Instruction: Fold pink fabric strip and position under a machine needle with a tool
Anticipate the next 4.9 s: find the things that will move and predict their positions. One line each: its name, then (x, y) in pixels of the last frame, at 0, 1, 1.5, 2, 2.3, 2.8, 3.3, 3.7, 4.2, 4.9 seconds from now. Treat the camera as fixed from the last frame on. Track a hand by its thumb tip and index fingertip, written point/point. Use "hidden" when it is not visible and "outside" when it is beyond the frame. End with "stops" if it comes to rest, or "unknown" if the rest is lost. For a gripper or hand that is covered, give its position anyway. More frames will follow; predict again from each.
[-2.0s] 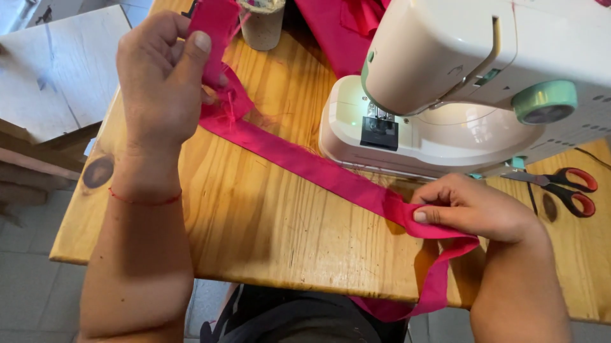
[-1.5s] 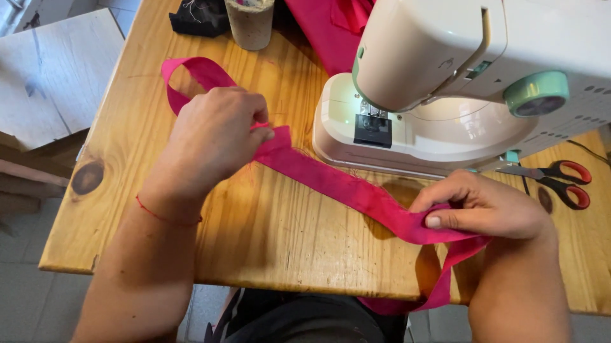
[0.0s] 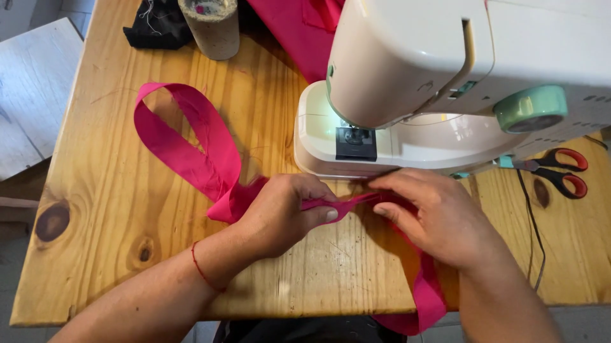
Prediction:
long pink fabric strip: (334, 206) (346, 213) (342, 210) (329, 218) (329, 216) (327, 209) (329, 205) (326, 205) (327, 204) (330, 197)
left hand: (335, 215)/(334, 217) (342, 209)/(340, 205) (337, 208)/(337, 215) (341, 211)/(345, 213) (342, 211)/(344, 214) (340, 214)/(338, 217) (336, 209)/(337, 208) (337, 210)/(339, 207) (337, 207)/(341, 206) (329, 198)/(323, 206)
right hand: (377, 211)/(371, 188) (357, 187)/(356, 211) (421, 161)/(410, 148) (348, 205)/(347, 206) (346, 203)/(348, 210) (355, 195)/(354, 209) (359, 203)/(356, 205) (346, 202)/(346, 206) (346, 196)/(347, 208) (392, 209)/(388, 208)

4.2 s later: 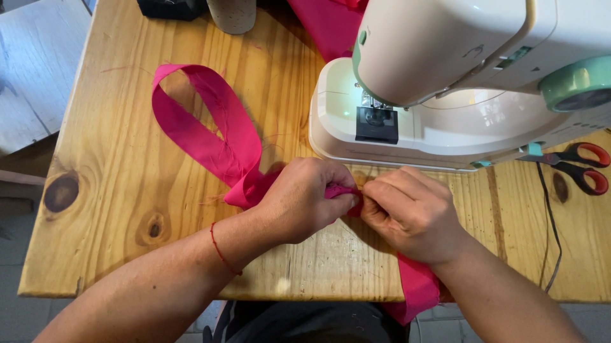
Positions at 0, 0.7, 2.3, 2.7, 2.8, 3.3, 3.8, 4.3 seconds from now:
left hand: (349, 197)/(353, 196) (342, 187)/(335, 195) (336, 183)/(341, 178) (338, 184)/(344, 178) (338, 183)/(338, 186) (344, 182)/(343, 186) (326, 174)/(337, 176) (309, 178)/(320, 183)
right hand: (361, 185)/(361, 197) (411, 199)/(407, 199) unknown

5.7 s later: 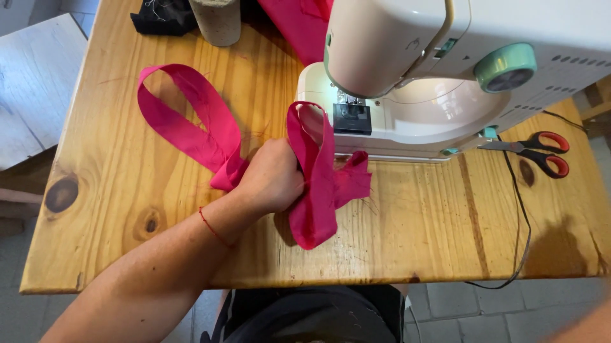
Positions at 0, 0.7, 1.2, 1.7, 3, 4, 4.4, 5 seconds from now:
long pink fabric strip: (313, 181) (317, 180) (318, 182) (321, 184) (326, 181) (321, 181) (322, 183) (326, 199)
left hand: (300, 169)/(297, 177) (299, 173)/(292, 178) (298, 173)/(299, 180) (300, 172)/(298, 179) (326, 175)/(329, 180) (328, 186)/(331, 184) (328, 187)/(329, 191) (327, 179)/(328, 185)
right hand: (532, 209)/(533, 188) (443, 200)/(437, 206) (536, 200)/(526, 201) (345, 239)/(378, 192) (381, 174)/(366, 152) (340, 177)/(339, 179) (335, 179)/(338, 181) (342, 180)/(344, 178)

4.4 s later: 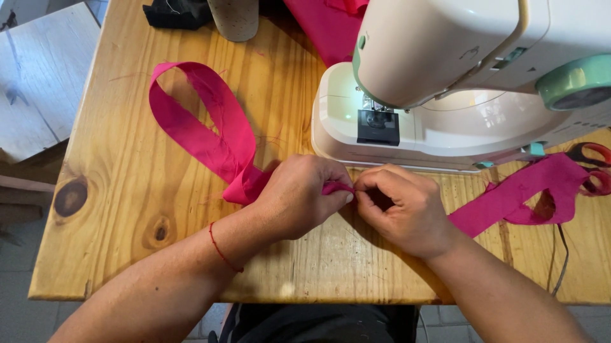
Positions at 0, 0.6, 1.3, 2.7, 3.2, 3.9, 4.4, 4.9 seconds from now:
long pink fabric strip: (338, 189) (342, 206) (346, 200) (357, 194) (363, 210) (350, 201) (347, 199) (344, 198)
left hand: (344, 193)/(345, 197) (344, 185)/(344, 192) (338, 182)/(335, 173) (341, 181)/(343, 182) (356, 202)/(360, 200) (353, 205)/(359, 203) (348, 203)/(354, 202) (350, 203)/(354, 204)
right hand: (352, 186)/(355, 189) (360, 188)/(362, 186) (369, 183)/(371, 192) (376, 188)/(371, 191) (375, 185)/(370, 198) (364, 195)/(367, 196) (361, 195)/(363, 198) (360, 189)/(366, 199)

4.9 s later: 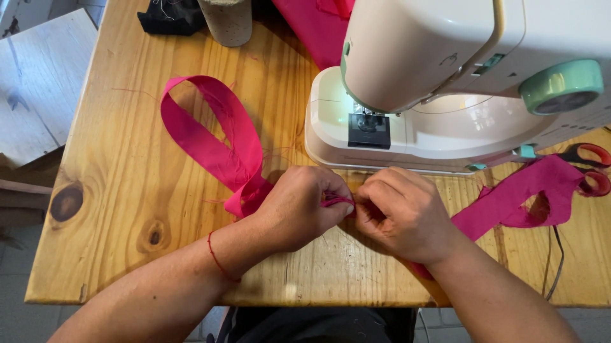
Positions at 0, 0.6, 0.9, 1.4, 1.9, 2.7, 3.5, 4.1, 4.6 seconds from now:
long pink fabric strip: (338, 201) (347, 205) (346, 207) (344, 207) (345, 207) (345, 205) (342, 204) (353, 208) (347, 207)
right hand: (353, 192)/(360, 202) (363, 192)/(367, 200) (358, 196)/(362, 200) (356, 198)/(362, 204) (353, 198)/(362, 203) (364, 193)/(368, 204) (357, 196)/(363, 204) (373, 189)/(375, 199) (360, 198)/(366, 206)

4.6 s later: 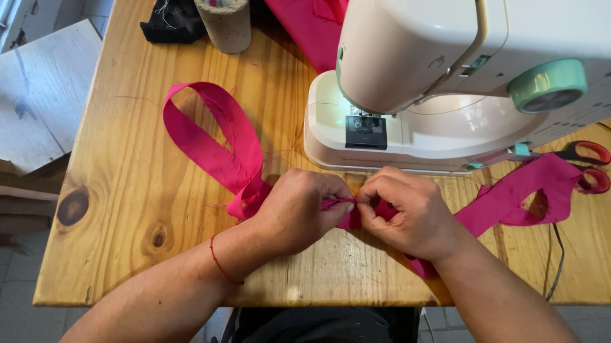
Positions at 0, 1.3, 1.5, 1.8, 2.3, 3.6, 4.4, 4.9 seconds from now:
right hand: (356, 198)/(362, 206) (369, 193)/(374, 204) (364, 194)/(369, 205) (359, 196)/(366, 205) (356, 198)/(363, 204) (358, 198)/(363, 201) (357, 199)/(365, 206) (361, 205)/(368, 208)

